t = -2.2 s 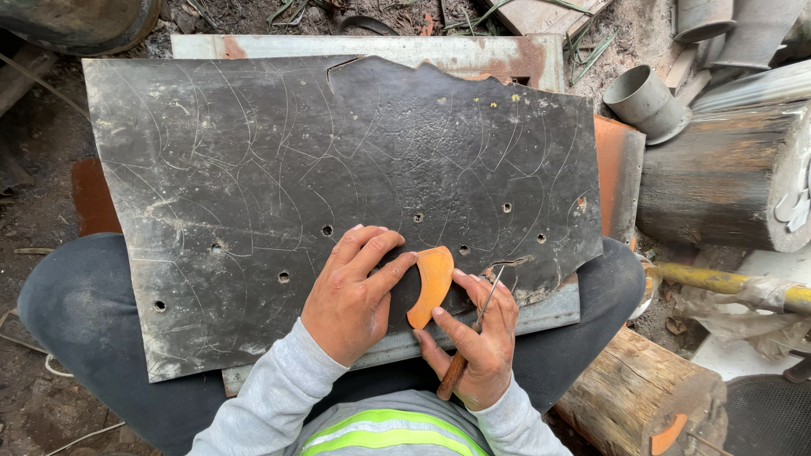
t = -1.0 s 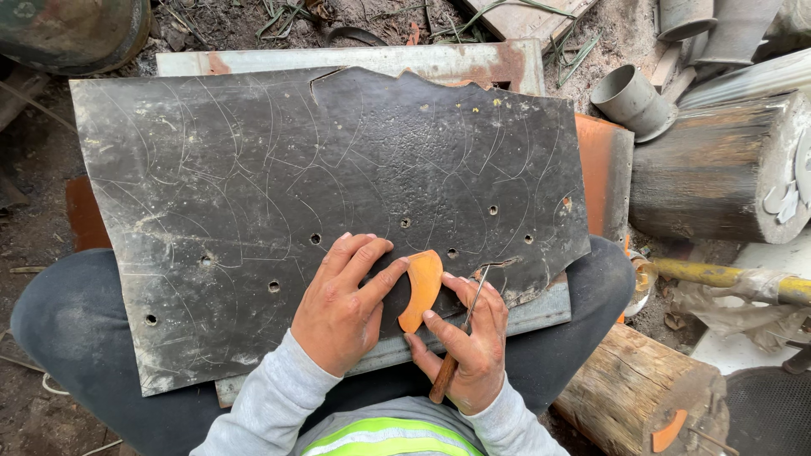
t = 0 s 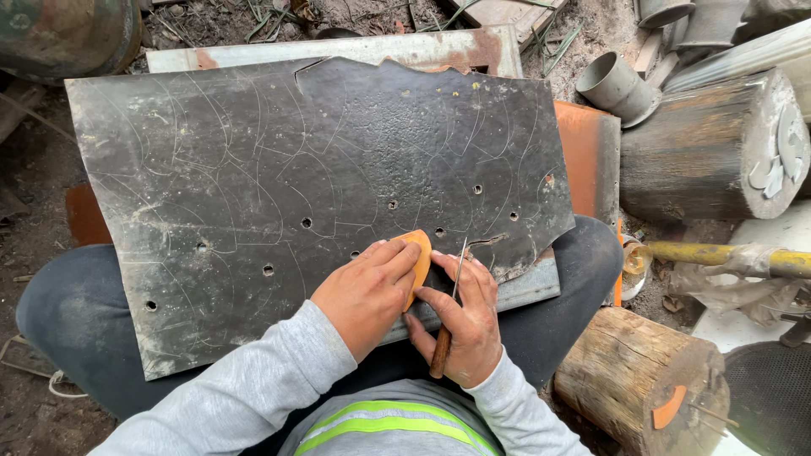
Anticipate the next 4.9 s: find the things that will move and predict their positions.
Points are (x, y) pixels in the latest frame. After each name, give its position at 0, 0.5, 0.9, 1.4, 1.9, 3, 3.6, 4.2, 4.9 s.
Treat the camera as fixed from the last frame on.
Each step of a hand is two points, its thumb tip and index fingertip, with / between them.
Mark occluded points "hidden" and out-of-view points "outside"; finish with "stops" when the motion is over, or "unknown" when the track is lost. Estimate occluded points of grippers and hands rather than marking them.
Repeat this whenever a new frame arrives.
left hand: (398, 299)/(405, 276) (391, 297)/(407, 267) (389, 299)/(414, 259) (383, 297)/(410, 268) (379, 292)/(415, 267) (391, 294)/(417, 267) (390, 302)/(409, 268) (383, 299)/(408, 270) (384, 290)/(411, 267)

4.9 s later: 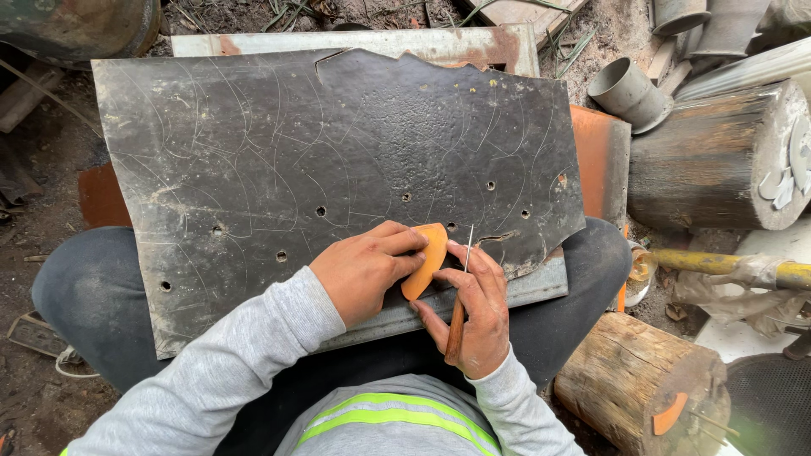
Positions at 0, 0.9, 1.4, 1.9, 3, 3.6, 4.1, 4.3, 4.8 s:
wooden-handled scribing tool: (460, 301) (459, 298) (462, 298) (458, 300) (519, 241) (512, 239) (497, 285) (485, 313) (443, 363)
left hand: (394, 280)/(421, 258) (407, 289)/(424, 261) (397, 284)/(419, 252) (399, 286)/(421, 252) (401, 290)/(420, 256) (403, 290)/(423, 257) (405, 291)/(422, 262) (400, 294)/(421, 265) (404, 297)/(423, 265)
right hand: (414, 303)/(438, 272) (418, 302)/(439, 269) (427, 302)/(438, 267) (418, 300)/(438, 267) (548, 218)/(485, 222) (484, 227)/(472, 227) (476, 263)/(463, 260) (467, 284)/(456, 279) (433, 341)/(427, 344)

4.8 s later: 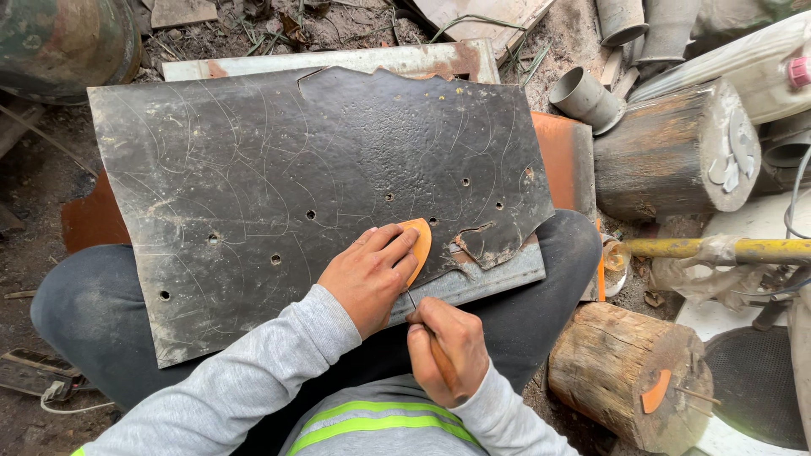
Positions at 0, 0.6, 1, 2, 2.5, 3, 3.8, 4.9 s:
curved orange template: (419, 247) (421, 238) (413, 238) (418, 239) (401, 266) (402, 268) (408, 247) (413, 240)
wooden-handled scribing tool: (433, 345) (482, 204) (446, 183) (485, 191) (428, 209) (421, 206) (462, 191) (459, 223)
left hand: (392, 289)/(408, 257) (414, 287)/(408, 261) (414, 291)/(404, 264) (419, 288)/(414, 250) (437, 298)/(432, 264) (441, 296)/(430, 264) (439, 294)/(421, 258) (410, 288)/(407, 266)
right hand: (423, 325)/(418, 328) (449, 197)/(432, 212) (419, 200)/(411, 205) (455, 202)/(448, 206) (410, 239)/(408, 236) (402, 233)/(405, 234) (442, 197)/(434, 196) (438, 235)/(447, 221)

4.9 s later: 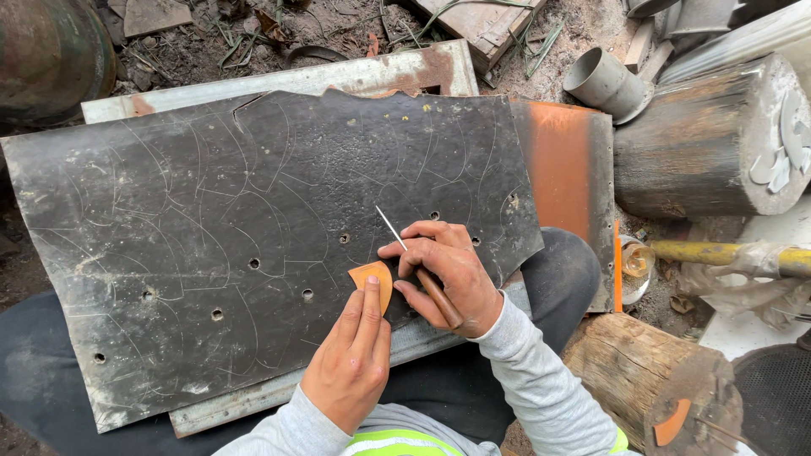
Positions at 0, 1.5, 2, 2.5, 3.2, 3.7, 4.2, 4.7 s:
curved orange template: (378, 284) (372, 293) (371, 294) (371, 311) (379, 280) (377, 278) (384, 276) (385, 277)
wooden-handled scribing tool: (421, 272) (390, 267) (381, 266) (368, 266) (425, 229) (422, 235) (480, 306) (390, 420)
left hand: (372, 338)/(370, 314) (407, 351)/(396, 317) (408, 350)/(396, 318) (410, 350)/(400, 320) (394, 335)/(383, 292) (391, 333)/(381, 294) (372, 320)/(366, 315) (366, 315)/(364, 306)
right hand: (399, 284)/(405, 272) (367, 284)/(373, 282) (358, 288)/(362, 289) (350, 288)/(354, 281) (400, 234)/(397, 236) (395, 243)/(395, 248) (464, 302)/(449, 294) (371, 391)/(363, 380)

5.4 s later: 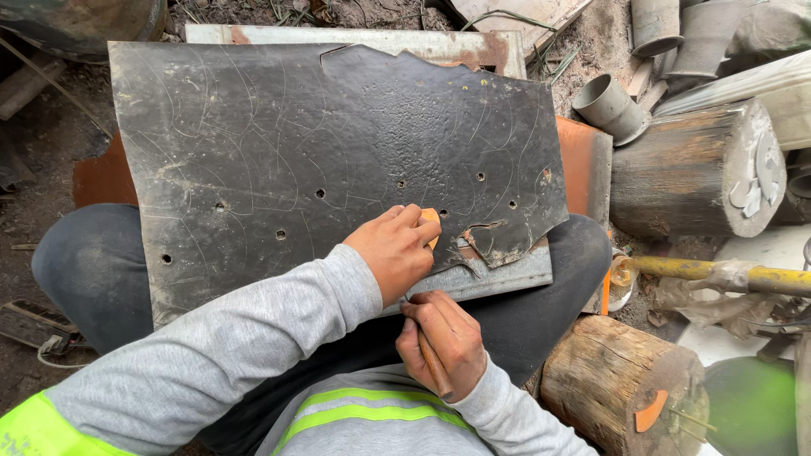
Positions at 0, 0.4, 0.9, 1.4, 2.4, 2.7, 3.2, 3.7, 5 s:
scratched black metal sheet: (338, 177) (338, 177) (338, 177) (341, 178) (420, 61) (309, 106) (307, 29) (361, 143) hidden
curved orange template: (432, 227) (426, 237) (308, 248) (172, 301) (139, 163) (132, 237) (180, 153) (280, 211) hidden
wooden-handled scribing tool: (427, 351) (541, 358) (583, 284) (597, 200) outside (558, 31) (677, 95) (710, 213) (664, 245)
rusty galvanized metal frame: (371, 174) (371, 174) (371, 174) (371, 174) (371, 174) (371, 174) (371, 174) (371, 174) (349, 139)
left hand: (407, 270)/(407, 262) (407, 260)/(415, 250) (299, 275)/(284, 250) (144, 259)/(159, 277) (144, 98)/(161, 101) (122, 185)/(139, 183) (179, 93)/(192, 105) (290, 177)/(286, 186) (386, 223)/(378, 214)
right hand: (411, 321)/(409, 311) (519, 331)/(506, 322) (574, 263)/(562, 250) (585, 177)/(583, 164) outside (546, 5)/outside (663, 68)/(650, 52) (696, 185)/(671, 168) (681, 222)/(663, 232)

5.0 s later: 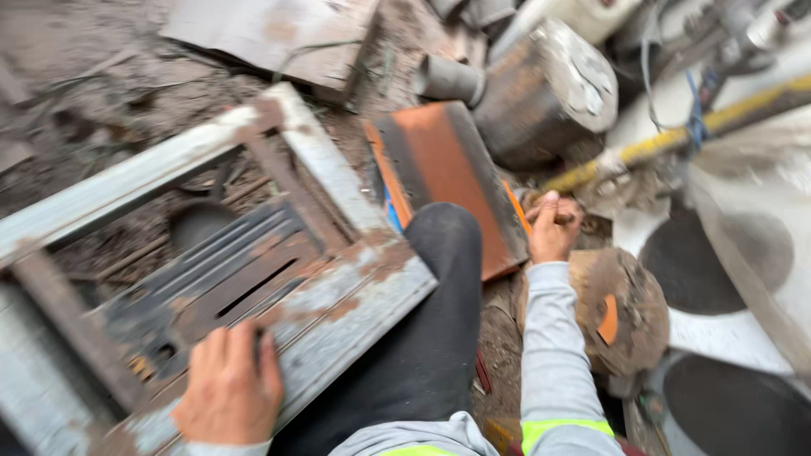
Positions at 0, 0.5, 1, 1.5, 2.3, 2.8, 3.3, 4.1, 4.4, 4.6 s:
wooden-handled scribing tool: (551, 215) (475, 276) (505, 291) (546, 260) (478, 347) (494, 322) (433, 221) (469, 314) (399, 422) (481, 221)
rusty galvanized metal frame: (203, 279) (194, 275) (232, 264) (266, 254) (94, 432) (107, 430) stops
grey metal sheet with orange stripe: (450, 180) (444, 180) (462, 196) (523, 183) (327, 267) (314, 290) (305, 301) (351, 224) (340, 261) (336, 260)
left hand: (271, 335)/(261, 331) (211, 359)/(197, 370) (243, 343)/(228, 339) (270, 335)/(261, 328) (145, 426)/(144, 409) outside outside/(351, 431) (214, 443)/(218, 403) (225, 425)/(208, 377) (213, 430)/(196, 380)
right hand: (553, 192)/(547, 205) (458, 261)/(482, 280) (492, 276)/(495, 293) (572, 229)/(568, 237) (457, 361)/(442, 341) (478, 321)/(487, 324) (425, 224)/(430, 213) (454, 316)/(461, 313) (389, 425)/(392, 413) (469, 218)/(466, 222)

